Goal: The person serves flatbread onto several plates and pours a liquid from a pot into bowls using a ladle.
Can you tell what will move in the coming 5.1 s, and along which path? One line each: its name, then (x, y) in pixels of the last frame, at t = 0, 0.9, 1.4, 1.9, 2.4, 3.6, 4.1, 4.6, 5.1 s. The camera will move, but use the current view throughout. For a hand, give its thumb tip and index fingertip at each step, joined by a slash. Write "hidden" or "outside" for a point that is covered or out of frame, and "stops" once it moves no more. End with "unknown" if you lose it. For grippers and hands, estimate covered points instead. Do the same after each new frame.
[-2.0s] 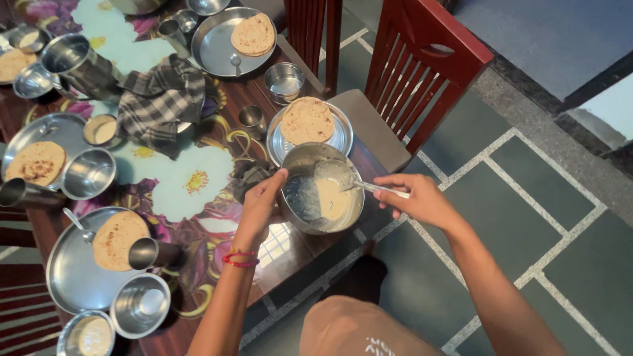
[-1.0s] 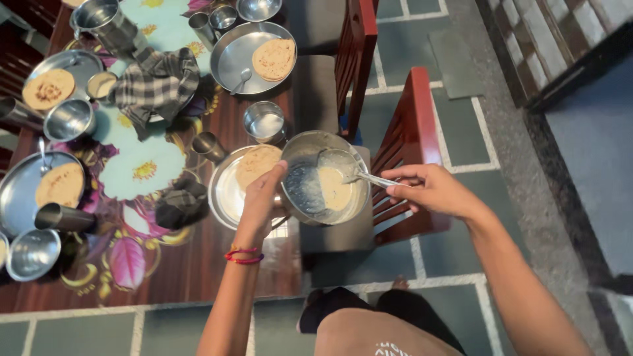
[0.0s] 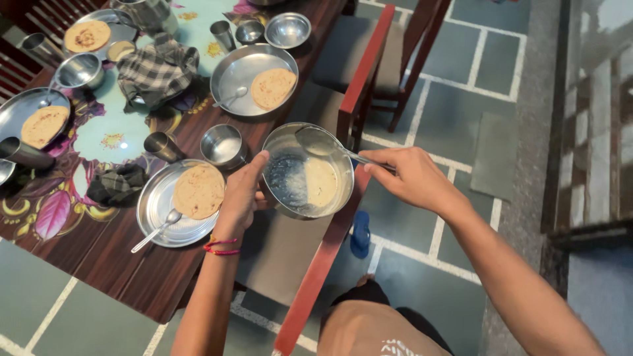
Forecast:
steel serving pan with creamy food: (307, 171) (366, 37) outside outside outside outside outside outside outside
large steel serving spoon: (344, 153) outside outside outside outside outside outside outside outside
wide empty steel bowl: (288, 31) (288, 31) (288, 31) (288, 31) (308, 34) (322, 2) outside stops
small steel cup bowl: (249, 33) (249, 33) (249, 33) (249, 33) (249, 33) outside outside stops
left hand: (262, 154)/(275, 170) (331, 25)/(336, 49) outside outside outside outside outside outside outside
right hand: (372, 169)/(365, 153) outside outside outside outside outside outside outside outside

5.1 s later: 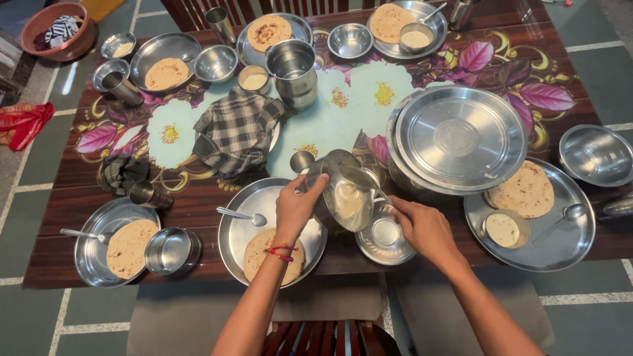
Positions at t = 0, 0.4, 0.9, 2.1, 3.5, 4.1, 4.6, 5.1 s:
steel serving pan with creamy food: (339, 191) (348, 179) (355, 169) (365, 161) (354, 162) (351, 162) (338, 169) (328, 173)
large steel serving spoon: (377, 197) (380, 174) (383, 178) (383, 185) (379, 183) (375, 182) (387, 185) (356, 200)
left hand: (325, 180)/(307, 179) (353, 167)/(321, 159) (368, 166)/(333, 149) (379, 168)/(344, 144) (367, 165)/(333, 144) (366, 164)/(330, 145) (345, 161)/(313, 150) (306, 164)/(295, 169)
right hand: (393, 211)/(391, 197) (399, 203)/(395, 186) (401, 199)/(392, 181) (404, 206)/(393, 186) (404, 205)/(394, 187) (401, 203)/(388, 186) (404, 206)/(402, 192) (372, 206)/(367, 206)

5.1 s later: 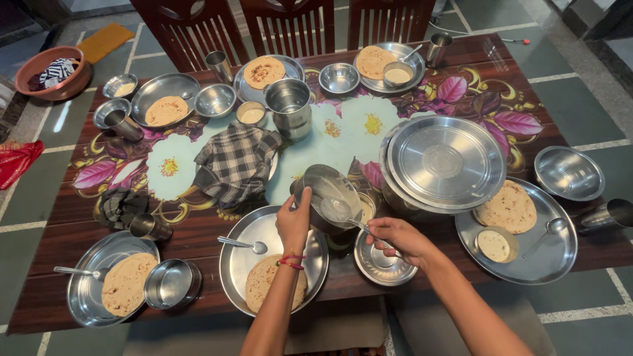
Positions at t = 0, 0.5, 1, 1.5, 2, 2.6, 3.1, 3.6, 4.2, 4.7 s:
steel serving pan with creamy food: (329, 199) (310, 212) (340, 232) (478, 301) outside outside outside outside outside (628, 109)
large steel serving spoon: (356, 223) (337, 235) (369, 267) outside outside outside outside outside outside outside
left hand: (308, 190)/(297, 195) (273, 205)/(288, 216) (295, 223)/(315, 230) (417, 286)/(429, 289) outside outside outside outside outside outside/(603, 131)
right hand: (372, 229)/(367, 229) (367, 233)/(351, 246) (357, 283)/(357, 263) (513, 355)/(499, 323) outside outside outside outside outside outside

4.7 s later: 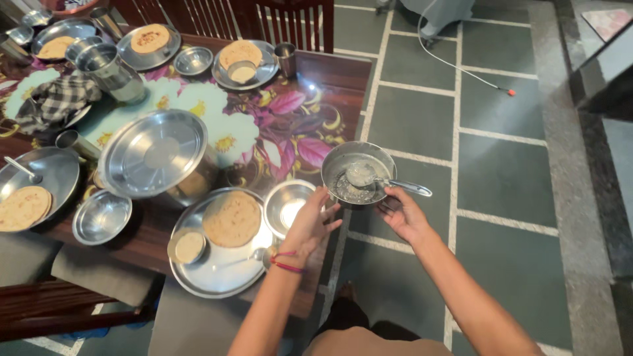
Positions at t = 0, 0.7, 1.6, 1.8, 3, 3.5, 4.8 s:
steel serving pan with creamy food: (358, 173) (341, 116) (338, 100) (340, 95) stops
large steel serving spoon: (387, 183) (363, 116) (354, 99) stops
stacked steel plate lid: (154, 152) (154, 152) (154, 152) (154, 152) (154, 152) (163, 153) (246, 94)
left hand: (323, 190)/(327, 188) (337, 128)/(331, 126) (325, 114)/(316, 122) (319, 108)/(300, 113) (219, 115)/(232, 103) (195, 138)/(182, 136) (251, 96)/(240, 90)
right hand: (389, 190)/(385, 189) (363, 124)/(362, 126) (358, 109)/(356, 112) (341, 122)/(339, 129) (265, 152)/(251, 162) (222, 145)/(197, 142) (282, 97)/(280, 100)

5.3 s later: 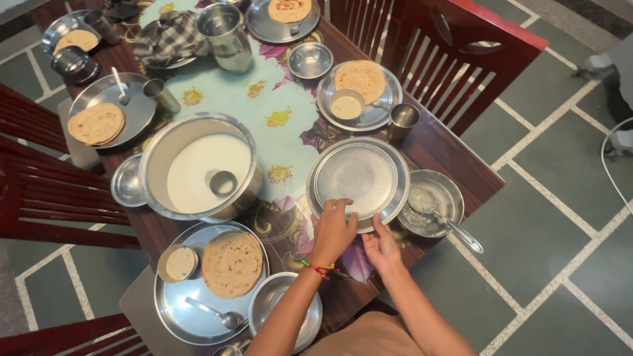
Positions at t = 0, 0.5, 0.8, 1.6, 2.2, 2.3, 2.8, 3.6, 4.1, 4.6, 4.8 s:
stacked steel plate lid: (358, 184) (369, 183) (370, 182) stops
steel ladle with cup-shaped end: (223, 183) (223, 183) (223, 183) (223, 183) (213, 177) (206, 174) (224, 171) (216, 171) (195, 152) (198, 162) (187, 161)
left hand: (355, 215)/(349, 202) (363, 223)/(358, 206) (363, 223)/(357, 206) (265, 207)/(258, 195) (229, 241)/(220, 232) (228, 241)/(220, 232) (233, 251)/(231, 237) (241, 247)/(233, 241) (236, 246)/(233, 240) (248, 243)/(244, 235) (252, 254)/(248, 245)
right hand: (377, 216)/(374, 212) (384, 215)/(381, 213) (383, 216)/(383, 212) (266, 176)/(263, 174) (222, 163)/(227, 160) (220, 166)/(225, 164) (234, 166)/(231, 163) (227, 171)/(225, 163) (200, 155)/(202, 148) (204, 156)/(200, 142) (203, 147)/(199, 133)

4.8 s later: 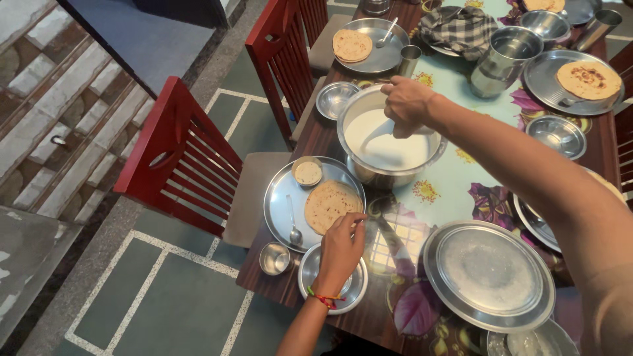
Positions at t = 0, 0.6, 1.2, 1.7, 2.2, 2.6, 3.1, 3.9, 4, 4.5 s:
steel ladle with cup-shaped end: (381, 129) (396, 137) (381, 144) (380, 142) (382, 138) (396, 110) (378, 122) (385, 129) (385, 127) (386, 132)
left hand: (361, 224)/(364, 216) (367, 234)/(369, 222) (366, 238)/(366, 227) (356, 246)/(358, 232) (358, 239)/(356, 230) (354, 238)/(352, 228) (346, 246)/(343, 234) (333, 265)/(329, 254) (335, 262)/(328, 251) (326, 277)/(303, 265)
right hand: (401, 129)/(407, 118) (419, 121)/(421, 113) (395, 155)/(397, 150) (393, 152)/(394, 151) (394, 143)/(389, 136) (397, 132)/(388, 126) (380, 136)/(383, 127) (387, 144)/(390, 136) stops

